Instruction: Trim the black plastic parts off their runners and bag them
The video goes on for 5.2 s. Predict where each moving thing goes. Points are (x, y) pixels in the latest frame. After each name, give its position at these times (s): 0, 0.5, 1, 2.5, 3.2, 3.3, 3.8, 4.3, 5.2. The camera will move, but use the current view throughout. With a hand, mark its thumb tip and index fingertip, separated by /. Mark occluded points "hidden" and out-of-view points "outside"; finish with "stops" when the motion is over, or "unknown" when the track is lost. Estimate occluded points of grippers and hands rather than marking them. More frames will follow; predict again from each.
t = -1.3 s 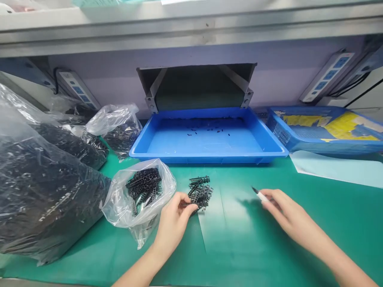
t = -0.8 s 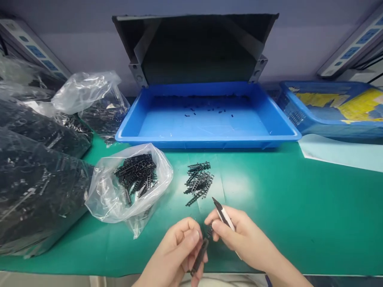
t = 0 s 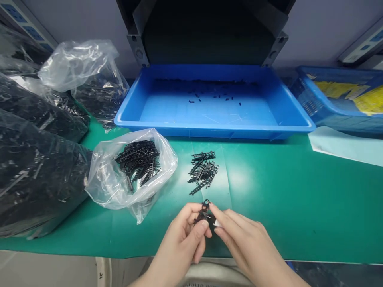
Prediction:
white pen-shaped trimming knife: (218, 224) (216, 224) (214, 220) (229, 202) (218, 210) (218, 210) (225, 187) (229, 166) (214, 203)
bunch of black plastic strips: (205, 215) (204, 216) (203, 213) (195, 204) (195, 205) (195, 204) (182, 202) (172, 195) (184, 201)
black plastic strip: hidden hidden hidden hidden hidden hidden hidden (212, 165) (204, 194)
left hand: (208, 216)/(210, 221) (209, 215)/(208, 223) (207, 209)/(205, 223) (212, 205)/(210, 200) (210, 205)/(208, 202) (210, 205)/(208, 202) (198, 197)/(194, 201) (186, 187)/(186, 194) (206, 198)/(204, 194)
right hand: (219, 227)/(206, 206) (218, 226)/(206, 206) (218, 224)/(207, 203) (227, 198)/(210, 187) (220, 212)/(206, 195) (220, 211)/(206, 194) (217, 186)/(213, 172) (219, 167)/(215, 169) (215, 206)/(204, 189)

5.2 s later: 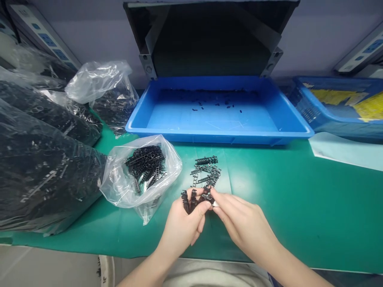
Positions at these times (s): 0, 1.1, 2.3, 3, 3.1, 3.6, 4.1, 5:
white pen-shaped trimming knife: (216, 204) (217, 165) (217, 205) (216, 201) (223, 191) (220, 167) (233, 189) (223, 206)
bunch of black plastic strips: (189, 202) (180, 200) (187, 203) (188, 202) (186, 199) (179, 189) (199, 196) (198, 199)
black plastic strip: hidden (204, 167) (207, 197) (205, 194) hidden hidden hidden hidden
black plastic strip: hidden hidden hidden hidden hidden (204, 171) (212, 195) (214, 197)
left hand: (209, 199)/(207, 196) (192, 194)/(193, 197) (208, 200)/(208, 204) (206, 197)/(205, 208) (203, 195)/(201, 205) (192, 186)/(187, 192) (216, 199)/(214, 197) (217, 198)/(212, 202)
right hand: (217, 207)/(207, 191) (213, 168)/(208, 163) (221, 206)/(208, 193) (219, 201)/(208, 187) (217, 191)/(211, 178) (216, 170)/(215, 172) (220, 187)/(215, 193) (226, 208)/(214, 194)

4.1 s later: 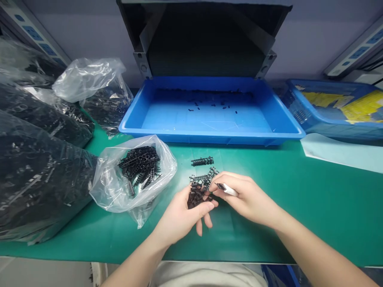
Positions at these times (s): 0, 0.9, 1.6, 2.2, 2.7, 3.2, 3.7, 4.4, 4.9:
white pen-shaped trimming knife: (229, 191) (219, 208) (220, 176) (230, 193) (223, 203) (220, 211) (217, 211) (200, 178) (211, 207)
bunch of black plastic strips: (195, 198) (194, 201) (182, 198) (190, 194) (192, 200) (194, 203) (192, 205) (169, 198) (182, 202)
black plastic strip: hidden (202, 177) (202, 177) (211, 211) (212, 200) (210, 203) (209, 203) hidden hidden
black plastic strip: hidden hidden hidden (193, 181) (193, 181) (193, 181) (193, 181) (190, 198) (199, 200)
left hand: (212, 201)/(210, 199) (213, 199)/(208, 204) (198, 193)/(196, 211) (206, 197)/(201, 196) (214, 203)/(212, 207) (213, 205)/(211, 210) (208, 203)/(206, 211) (183, 195)/(181, 193) (199, 202)/(196, 199)
right hand: (216, 188)/(211, 194) (222, 209)/(210, 195) (214, 179)/(210, 171) (216, 198)/(223, 206) (225, 202)/(211, 190) (223, 213)/(211, 198) (220, 213)/(209, 197) (196, 186)/(197, 185) (212, 208)/(199, 194)

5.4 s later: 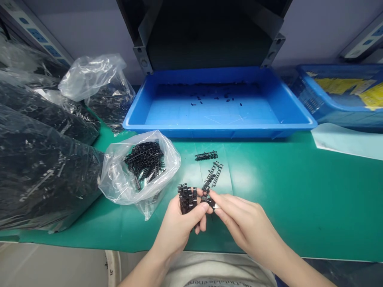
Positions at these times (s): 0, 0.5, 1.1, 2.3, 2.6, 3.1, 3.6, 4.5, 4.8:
white pen-shaped trimming knife: (217, 206) (215, 203) (232, 177) (224, 209) (222, 209) (221, 205) (238, 188) (224, 206) (224, 207)
bunch of black plastic strips: (187, 199) (186, 199) (146, 159) hidden hidden hidden hidden hidden hidden
bunch of black plastic strips: hidden hidden (211, 179) (212, 202) (212, 202) (210, 199) (193, 201) (199, 203) (199, 205)
black plastic strip: hidden hidden hidden (223, 177) (223, 177) (223, 177) (224, 178) (212, 197) (212, 198)
left hand: (207, 200)/(203, 195) (205, 198)/(202, 196) (165, 168)/(152, 151) (216, 202)/(212, 201) (217, 202)/(213, 203) (211, 197)/(207, 203) (209, 193)/(206, 194) (213, 200)/(215, 197) (214, 202)/(214, 201)
right hand: (219, 208)/(204, 193) (217, 206)/(206, 192) (225, 177)/(219, 169) (227, 213)/(212, 198) (225, 212)/(211, 197) (225, 204)/(216, 190) (226, 189)/(234, 199) (228, 208)/(212, 193) (228, 209)/(212, 194)

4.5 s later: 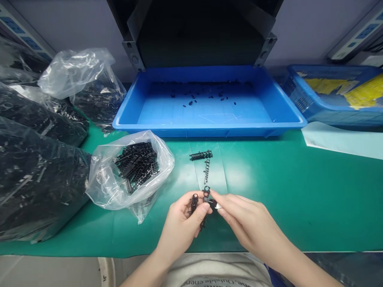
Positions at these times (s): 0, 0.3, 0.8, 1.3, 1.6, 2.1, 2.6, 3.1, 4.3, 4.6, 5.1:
white pen-shaped trimming knife: (218, 206) (219, 207) (214, 203) (213, 177) (213, 201) (210, 198) (209, 199) (207, 194) (217, 176) (221, 184) (210, 199)
bunch of black plastic strips: (194, 204) (193, 206) (191, 205) (177, 190) (182, 194) (182, 198) (183, 199) (181, 198) (175, 188) (185, 196) (185, 200)
black plastic strip: (207, 171) (207, 171) (207, 171) (202, 171) (198, 186) (201, 191) (201, 191) (198, 189) hidden hidden hidden
black plastic strip: (201, 156) (201, 156) (201, 156) (201, 156) (201, 156) (201, 156) (201, 156) (201, 156) (200, 193) (197, 186) (199, 191)
left hand: (207, 200)/(209, 197) (208, 203)/(208, 202) (202, 197)/(201, 203) (191, 184)/(185, 195) (196, 187)/(194, 187) (196, 190)/(198, 189) (197, 192)/(198, 191) (194, 190)/(193, 191) (191, 185)/(187, 191) (203, 193)/(201, 193) (201, 194)/(199, 189)
right hand: (223, 208)/(206, 193) (222, 209)/(206, 195) (217, 203)/(205, 191) (210, 180)/(213, 187) (202, 200)/(208, 207) (212, 199)/(200, 187) (212, 200)/(202, 187) (206, 194)/(200, 183) (207, 179)/(208, 184) (210, 186)/(203, 183) (214, 200)/(198, 187)

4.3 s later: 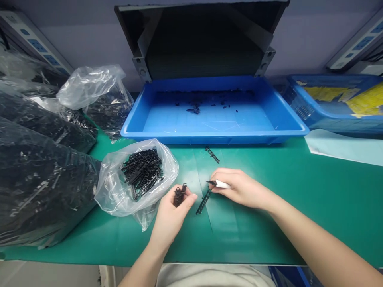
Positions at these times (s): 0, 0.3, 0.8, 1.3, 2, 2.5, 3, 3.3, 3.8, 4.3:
white pen-shaped trimming knife: (221, 184) (225, 192) (214, 207) (212, 208) (223, 159) (215, 219) (212, 210) (212, 212) stops
bunch of black plastic strips: (180, 195) (190, 204) (189, 207) (189, 208) (184, 204) (185, 205) (183, 209) (185, 210) stops
black plastic strip: (212, 155) (212, 155) (212, 155) (212, 155) (209, 156) (197, 193) (200, 202) stops
left hand: (196, 193)/(191, 198) (208, 201)/(205, 201) (206, 202)/(203, 197) (205, 202)/(202, 200) (200, 199)/(196, 204) (200, 198)/(195, 192) (202, 207)/(200, 203) (204, 207)/(203, 213) (206, 205)/(204, 212) (206, 205)/(200, 220)
right hand: (211, 187)/(212, 191) (214, 194)/(208, 191) (219, 208)/(203, 195) (215, 211)/(203, 196) (217, 162)/(219, 164) (207, 215)/(205, 218) (215, 212)/(200, 198) (216, 213)/(201, 198) stops

